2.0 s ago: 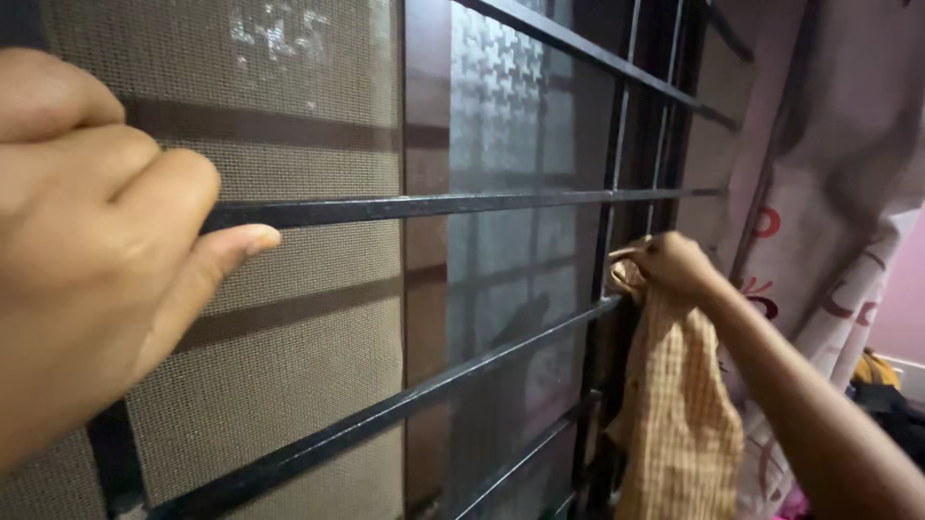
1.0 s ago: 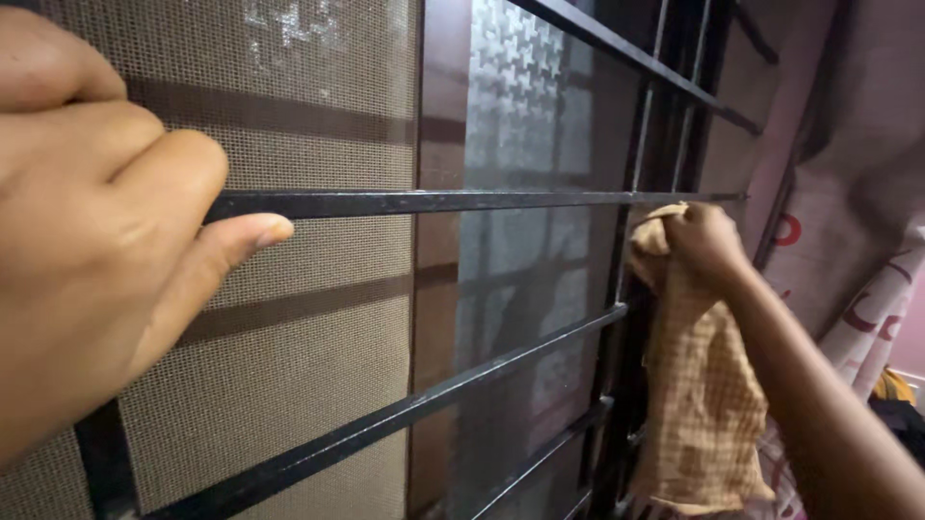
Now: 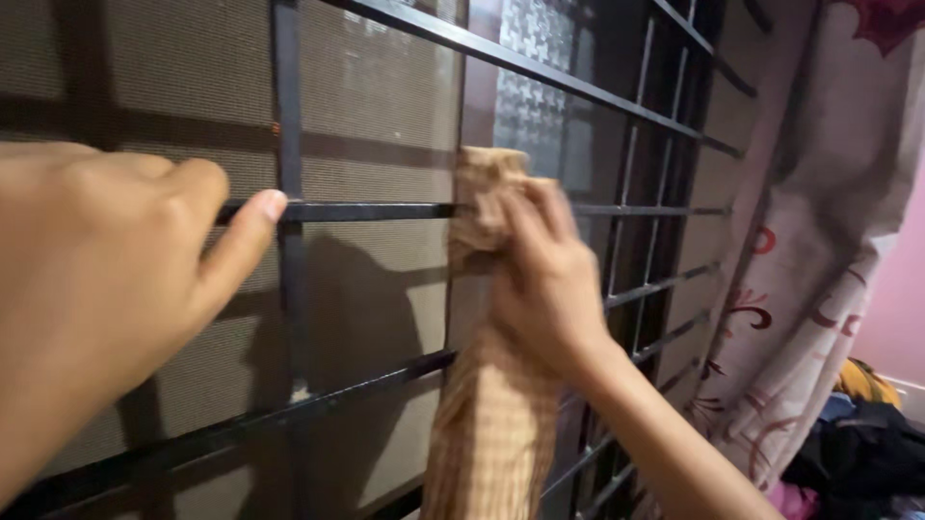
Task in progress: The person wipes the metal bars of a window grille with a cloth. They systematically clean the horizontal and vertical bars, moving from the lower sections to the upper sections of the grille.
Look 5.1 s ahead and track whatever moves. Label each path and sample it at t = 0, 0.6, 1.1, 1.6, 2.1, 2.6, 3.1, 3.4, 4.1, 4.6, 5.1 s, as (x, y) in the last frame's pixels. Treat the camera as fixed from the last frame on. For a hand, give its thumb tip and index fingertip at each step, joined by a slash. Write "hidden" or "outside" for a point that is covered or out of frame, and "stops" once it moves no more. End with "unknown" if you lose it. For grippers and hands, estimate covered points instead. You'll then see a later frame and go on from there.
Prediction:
tan checkered cloth: (491, 368) (636, 395) (677, 384) (691, 365) (684, 387) (689, 370) (698, 367) (689, 380) (690, 369) (694, 359) (665, 382)
left hand: (258, 227)/(172, 241) (546, 212)/(537, 208) (560, 226)/(529, 223) (553, 224)/(518, 229) (562, 220)/(527, 225) (548, 226)/(512, 231) (562, 219)/(523, 224) (560, 220)/(531, 223) (561, 218)/(530, 221) (546, 223)/(511, 230) (560, 221)/(536, 222)
right hand: (514, 263)/(512, 204) (659, 303)/(655, 276) (678, 298)/(678, 276) (689, 274)/(693, 266) (660, 294)/(657, 274) (671, 282)/(666, 266) (692, 286)/(697, 268) (663, 305)/(662, 282) (667, 303)/(666, 283) (686, 286)/(695, 275) (647, 315)/(639, 289)

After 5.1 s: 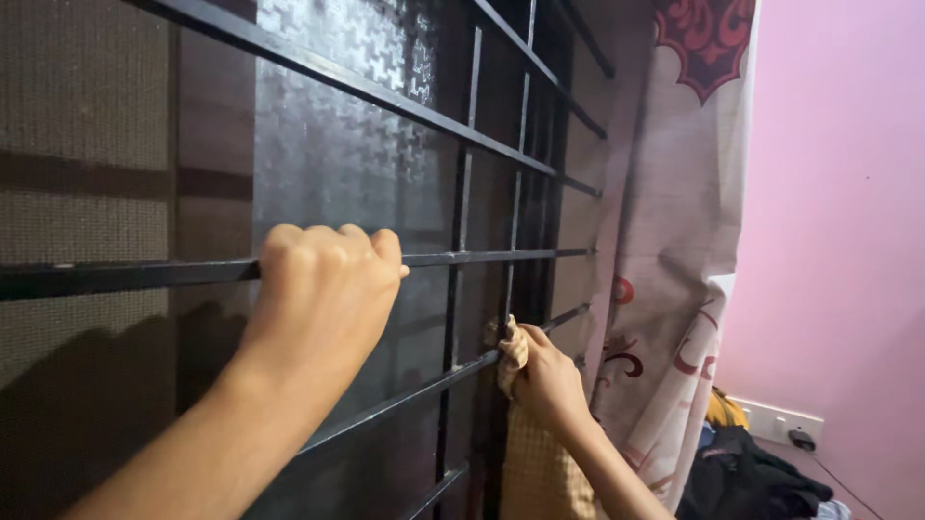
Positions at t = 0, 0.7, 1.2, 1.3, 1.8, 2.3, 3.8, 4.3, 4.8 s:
tan checkered cloth: (538, 448) (572, 436) (558, 440) (548, 449) (562, 439) (588, 405) (582, 374) (530, 430) (574, 403)
left hand: (390, 272)/(356, 274) (359, 258)/(310, 288) (385, 272)/(326, 264) (390, 271)/(336, 263) (371, 265)/(351, 271) (372, 266)/(332, 273) (356, 261)/(355, 262) (371, 264)/(368, 264) (397, 268)/(342, 275)
right hand: (517, 369)/(507, 341) (549, 339)/(544, 318) (532, 349)/(531, 317) (526, 348)/(519, 319) (556, 345)/(552, 317) (591, 310)/(595, 302) (571, 314)/(572, 301) (521, 358)/(518, 323) (563, 333)/(564, 306)

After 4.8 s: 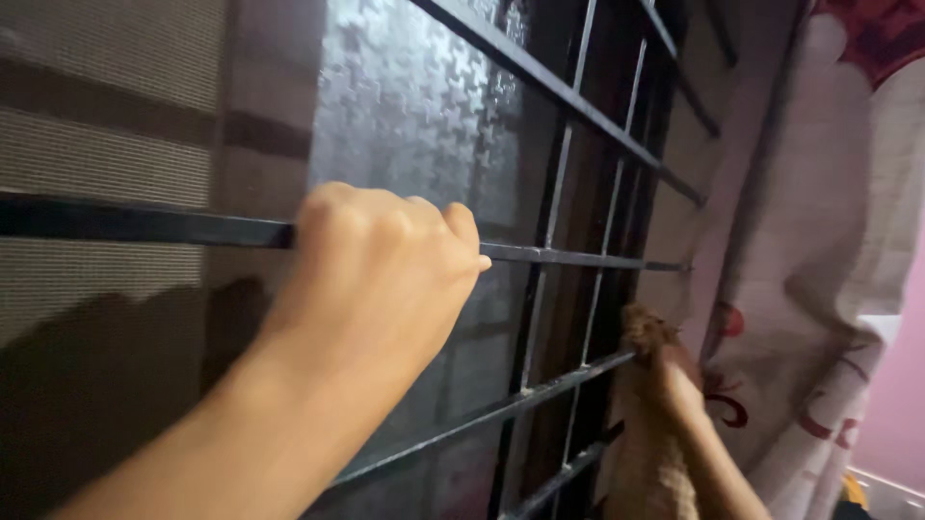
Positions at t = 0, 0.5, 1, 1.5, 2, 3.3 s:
tan checkered cloth: (647, 441) (660, 421) (609, 467) (632, 411) (671, 374) (671, 373)
left hand: (470, 262)/(407, 263) (456, 261)/(379, 267) (476, 261)/(424, 260) (443, 249)/(435, 259) (427, 258)/(427, 256) (448, 258)/(446, 256)
right hand: (641, 357)/(644, 326) (653, 334)/(650, 321) (607, 383)/(600, 339) (632, 290)/(627, 251) (673, 280)/(686, 260) (666, 287)/(667, 264)

